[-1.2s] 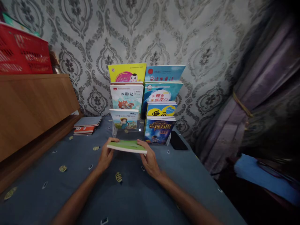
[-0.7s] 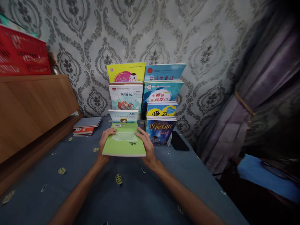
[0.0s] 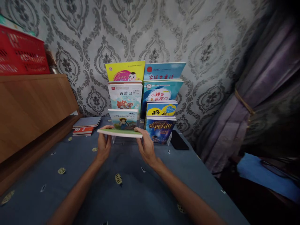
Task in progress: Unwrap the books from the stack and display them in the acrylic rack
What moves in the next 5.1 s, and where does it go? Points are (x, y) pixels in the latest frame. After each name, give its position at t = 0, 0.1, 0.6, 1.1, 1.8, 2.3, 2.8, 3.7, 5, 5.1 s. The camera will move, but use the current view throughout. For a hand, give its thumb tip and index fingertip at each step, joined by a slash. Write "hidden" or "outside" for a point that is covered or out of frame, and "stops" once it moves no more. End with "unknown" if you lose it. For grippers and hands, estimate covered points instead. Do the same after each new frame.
green-backed book with guitar-playing boy on cover: (120, 133) (121, 128) (125, 134) (125, 137) (125, 122) (124, 114) (125, 112) (124, 112) (125, 118) (125, 118)
left hand: (111, 132)/(111, 127) (110, 130)/(110, 126) (114, 131)/(112, 124) (114, 133)/(111, 125) (110, 116)/(112, 115) (110, 110)/(112, 110) (111, 109)/(112, 108) (111, 109)/(112, 109) (112, 115)/(112, 112) (112, 115)/(112, 111)
right hand: (138, 136)/(134, 129) (137, 134)/(134, 128) (138, 130)/(136, 129) (136, 134)/(136, 134) (135, 118)/(135, 119) (134, 112)/(133, 111) (135, 111)/(134, 110) (136, 110)/(134, 107) (137, 113)/(134, 115) (137, 113)/(134, 115)

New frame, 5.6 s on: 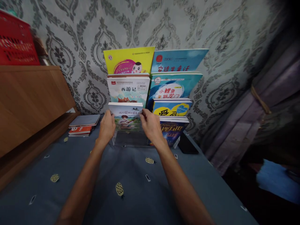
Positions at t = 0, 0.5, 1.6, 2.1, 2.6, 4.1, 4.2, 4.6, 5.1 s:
left hand: (113, 115)/(114, 115) (112, 115)/(115, 113) (112, 114)/(114, 116) (111, 115)/(114, 115) (109, 121)/(110, 114) (91, 126)/(92, 126) (89, 127)/(91, 127) (86, 133)/(87, 133) (90, 131)/(87, 132)
right hand: (140, 114)/(137, 113) (140, 115)/(136, 114) (139, 118)/(137, 111) (140, 117)/(137, 113) (140, 116)/(137, 106) (90, 211)/(85, 208) stops

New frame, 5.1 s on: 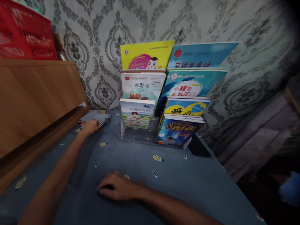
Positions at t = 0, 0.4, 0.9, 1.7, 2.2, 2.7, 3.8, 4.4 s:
plain grey-blue notebook: (94, 117) (93, 118) (91, 125) (95, 148) (101, 166) (129, 179) (146, 176) (146, 176)
left hand: (100, 125)/(97, 125) (95, 125)/(95, 125) (91, 132)/(96, 126) (101, 143)/(100, 135) (106, 153)/(102, 145) (125, 164)/(120, 159) (133, 159)/(134, 155) (133, 159)/(133, 155)
right hand: (100, 194)/(94, 192) (100, 194)/(94, 193) (100, 193)/(93, 193) (106, 195)/(99, 194) (130, 177)/(124, 173) (141, 168)/(136, 160) (138, 162)/(138, 150) (149, 165)/(149, 153)

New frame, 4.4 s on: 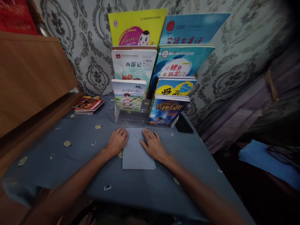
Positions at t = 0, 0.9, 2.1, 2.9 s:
plain grey-blue notebook: (138, 148) (124, 148) (121, 144) (126, 143)
left hand: (127, 137)/(127, 134) (125, 133)/(127, 132) (138, 145)/(135, 144) (125, 148)/(123, 144)
right hand: (141, 141)/(142, 132) (139, 166)/(131, 159) (147, 145)/(141, 138) (136, 135)/(134, 129)

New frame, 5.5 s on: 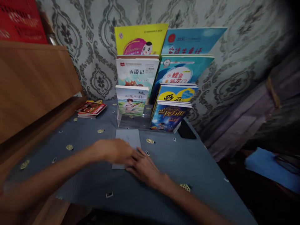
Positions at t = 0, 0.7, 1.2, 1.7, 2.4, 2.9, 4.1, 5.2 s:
plain grey-blue notebook: (127, 148) (131, 149) (149, 150) (150, 150) (152, 150) (163, 152) stops
red book with lion-mask cover: (91, 109) (91, 107) (89, 111) (92, 116) (94, 119) (94, 126) (116, 152) (130, 154)
left hand: (128, 164)/(126, 162) (99, 113)/(98, 110) (100, 115)/(100, 113) (97, 114)/(95, 110) (98, 117)/(94, 114) (96, 124)/(92, 121) (115, 151)/(110, 143) (123, 142)/(124, 137)
right hand: (127, 169)/(123, 157) (147, 165)/(136, 161) (161, 169)/(153, 165) (138, 163)/(134, 160) (136, 154)/(132, 150) (138, 152)/(135, 148) (141, 157)/(141, 148) (127, 148)/(124, 140)

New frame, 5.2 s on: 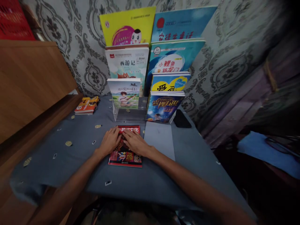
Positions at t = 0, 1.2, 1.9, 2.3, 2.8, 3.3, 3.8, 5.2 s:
red book with lion-mask cover: (127, 146) (125, 143) (126, 143) (126, 143) (126, 143) (123, 143) (120, 139) (119, 140)
left hand: (120, 135)/(121, 130) (128, 137)/(135, 133) (133, 148)/(139, 148) (122, 163)/(133, 164) (118, 157)/(124, 157) (131, 141)/(128, 137) (133, 140)/(130, 138) (132, 138)/(129, 137)
right hand: (123, 141)/(121, 133) (138, 135)/(135, 126) (139, 135)/(134, 129) (138, 136)/(133, 133) (140, 166)/(133, 162) (131, 170)/(127, 161) (136, 150)/(136, 154) (143, 140)/(137, 136)

